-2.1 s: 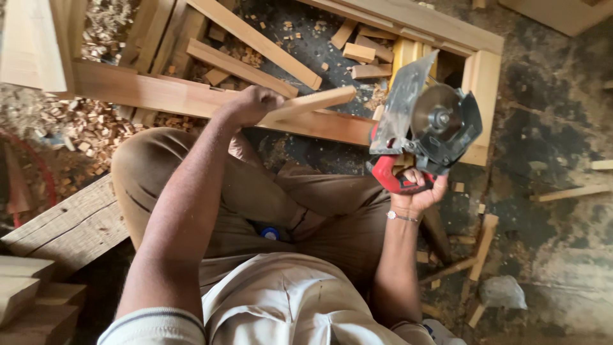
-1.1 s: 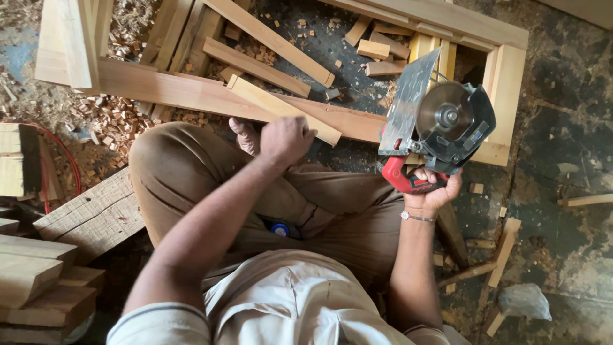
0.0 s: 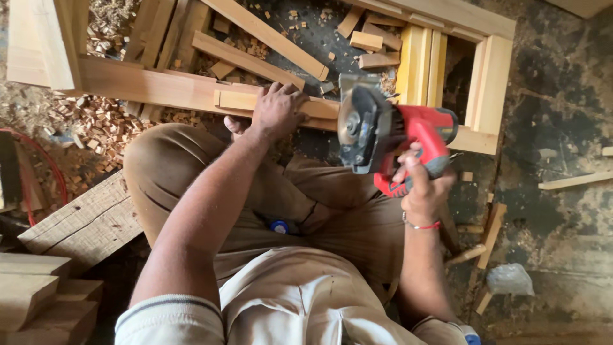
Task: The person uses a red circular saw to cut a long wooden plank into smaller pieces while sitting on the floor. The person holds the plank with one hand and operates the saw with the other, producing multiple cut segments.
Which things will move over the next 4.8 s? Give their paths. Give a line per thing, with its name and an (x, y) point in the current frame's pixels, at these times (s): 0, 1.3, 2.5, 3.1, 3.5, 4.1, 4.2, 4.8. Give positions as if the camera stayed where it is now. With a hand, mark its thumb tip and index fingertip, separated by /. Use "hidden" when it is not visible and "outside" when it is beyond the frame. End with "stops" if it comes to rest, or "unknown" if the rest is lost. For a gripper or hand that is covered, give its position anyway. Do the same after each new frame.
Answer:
red circular saw: (393, 132) (376, 138) (374, 115) (428, 96) (446, 119) (445, 114) stops
short wooden slat: (276, 104) (278, 104) (277, 103) (278, 102) (294, 104) (285, 85) (280, 64) (273, 88)
short wooden slat: (56, 40) (56, 40) (56, 40) (56, 40) (56, 40) (56, 40) (56, 40) (33, 19)
left hand: (307, 121)/(306, 99) (308, 121)/(307, 98) (307, 122)/(307, 99) (305, 123)/(307, 95) (316, 105)/(316, 89) (302, 99)/(311, 80) (293, 84)/(309, 62) (72, 37)/(34, 17)
right hand: (412, 160)/(418, 142) (388, 159)/(391, 152) (392, 134)/(398, 121) (468, 135)/(458, 119) (469, 164)/(457, 164) (470, 154)/(458, 151) stops

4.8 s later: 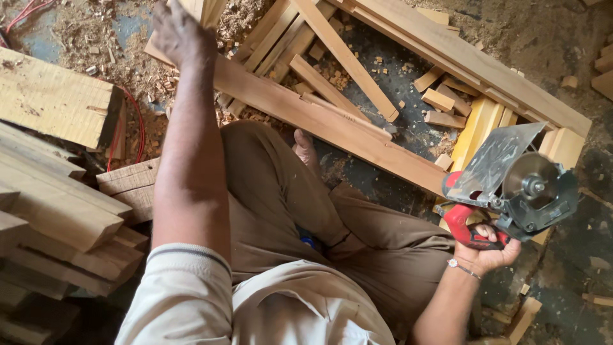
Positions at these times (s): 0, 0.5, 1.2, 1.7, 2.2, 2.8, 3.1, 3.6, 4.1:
red circular saw: (508, 187) (512, 193) (509, 191) (482, 178) (436, 188) (432, 188) (431, 187) (431, 184) (429, 181)
short wooden slat: (192, 11) (272, 37) (351, 130) (348, 130) (343, 128) (342, 125) stops
left hand: (206, 30)/(186, 9) (262, 2)/outside (354, 151)/(360, 132) (361, 153)/(369, 132) stops
right hand: (520, 235)/(508, 224) (521, 242)/(510, 230) (529, 248)/(511, 232) (520, 222)/(511, 210) (447, 210)/(452, 202) (438, 211)/(441, 205) (438, 209)/(441, 205) (441, 209)/(443, 203) (440, 204)/(446, 196)

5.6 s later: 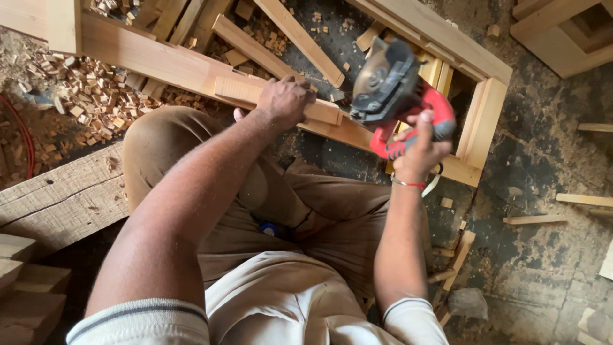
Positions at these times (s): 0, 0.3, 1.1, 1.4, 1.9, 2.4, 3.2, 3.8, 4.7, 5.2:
red circular saw: (397, 98) (445, 118) (445, 132) (442, 133) (443, 134) (446, 130) (448, 132) (447, 131) (387, 152) (381, 144)
short wooden slat: (278, 100) (282, 99) (309, 97) (305, 56) (287, 41) (308, 94) (307, 101) (323, 106) (316, 106) (318, 100)
left hand: (304, 122)/(312, 102) (304, 124)/(313, 97) (320, 92)/(313, 92) (313, 51)/(301, 44) (274, 11)/outside (285, 75)/(278, 54) (280, 101)/(280, 80) (289, 114)/(293, 91) (297, 118)/(302, 94) (296, 102)/(298, 91)
right hand: (428, 115)/(426, 112) (469, 162)/(457, 157) (457, 178)/(447, 172) (456, 180)/(447, 173) (457, 180)/(446, 175) (458, 177)/(448, 170) (461, 179)/(450, 172) (462, 181)/(449, 176) (402, 175)/(407, 164) (386, 174)/(392, 165)

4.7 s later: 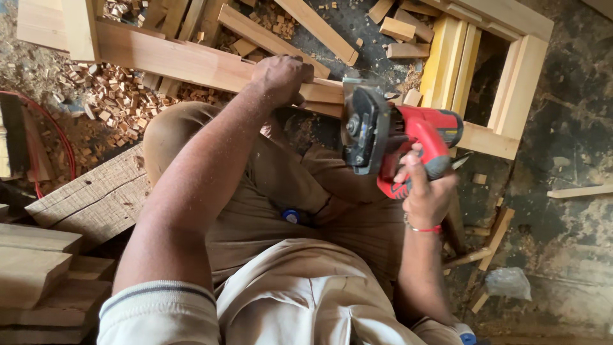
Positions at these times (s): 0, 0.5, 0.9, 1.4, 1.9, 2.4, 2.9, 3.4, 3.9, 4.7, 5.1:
red circular saw: (396, 132) (390, 124) (392, 118) (386, 117) (383, 112) (385, 126) (386, 113) (390, 123) (391, 119) (393, 110) (397, 126)
left hand: (303, 105)/(306, 79) (301, 89)/(303, 76) stops
right hand: (412, 156)/(419, 144) (397, 157)/(403, 146) (400, 149)/(405, 142) (399, 145)/(404, 137) (398, 136)/(403, 129) (401, 152)/(405, 146) (401, 138)/(407, 129) (404, 150)/(409, 142) (405, 142)/(410, 135) (410, 138)/(414, 129) (410, 151)/(412, 148)

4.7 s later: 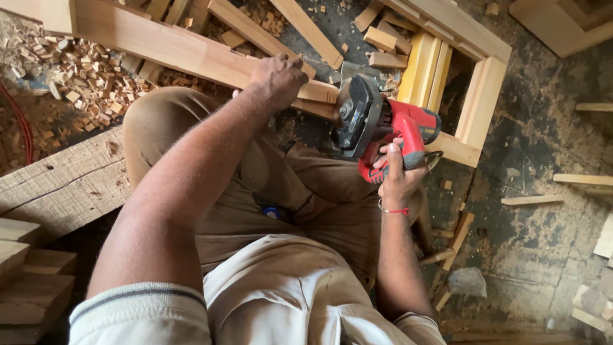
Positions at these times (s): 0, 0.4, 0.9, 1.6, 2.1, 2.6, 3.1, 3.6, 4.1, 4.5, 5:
red circular saw: (381, 122) (384, 137) (383, 133) (386, 127) (386, 131) (427, 118) (424, 124) (426, 124) (428, 117) (399, 142) (386, 150)
short wooden slat: (316, 91) (317, 94) (315, 95) (316, 95) (314, 96) (301, 99) (299, 108) (295, 95) (280, 88) (280, 93) (278, 94)
left hand: (295, 91)/(300, 86) (294, 90)/(300, 85) (295, 90)/(300, 88) (294, 91)/(299, 88) (294, 91)/(299, 89) (279, 116)/(289, 79) (291, 104)/(305, 88) (295, 109)/(302, 88) (305, 113)/(310, 90) (306, 115)/(313, 91) (308, 117)/(312, 88)
right hand: (395, 149)/(399, 141) (395, 160)/(396, 158) (398, 155)/(400, 149) (400, 149)/(404, 142) (398, 153)/(401, 147) (455, 169)/(442, 156) (437, 175)/(428, 168) (438, 172)/(428, 165) (451, 169)/(442, 151) (416, 171)/(421, 158) (394, 173)/(395, 169)

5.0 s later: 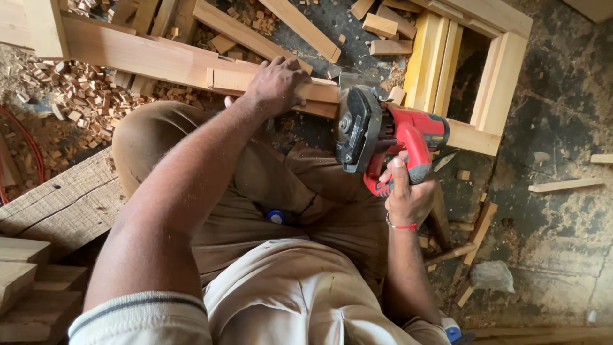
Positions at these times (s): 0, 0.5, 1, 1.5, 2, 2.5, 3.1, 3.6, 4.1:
red circular saw: (388, 134) (387, 128) (388, 121) (384, 111) (397, 66) (443, 102) (438, 98) (439, 108) (436, 116)
short wooden slat: (274, 86) (274, 86) (274, 88) (273, 87) (275, 90) (281, 77) (276, 28) stops
short wooden slat: (47, 27) (47, 27) (47, 27) (47, 27) (47, 27) (47, 27) (47, 27) outside (242, 3)
left hand: (305, 107)/(307, 76) (305, 107)/(307, 73) (305, 107)/(308, 73) (301, 107)/(307, 76) (299, 107)/(307, 80) (284, 86)/(286, 68) outside outside (254, 20)/outside
right hand: (398, 158)/(400, 154) (401, 153)/(404, 142) (401, 144)/(405, 135) (402, 135)/(407, 121) (436, 88)/(431, 80) (460, 149)/(449, 145) (458, 144)/(444, 136) (457, 156)/(446, 145) (456, 163)/(444, 154)

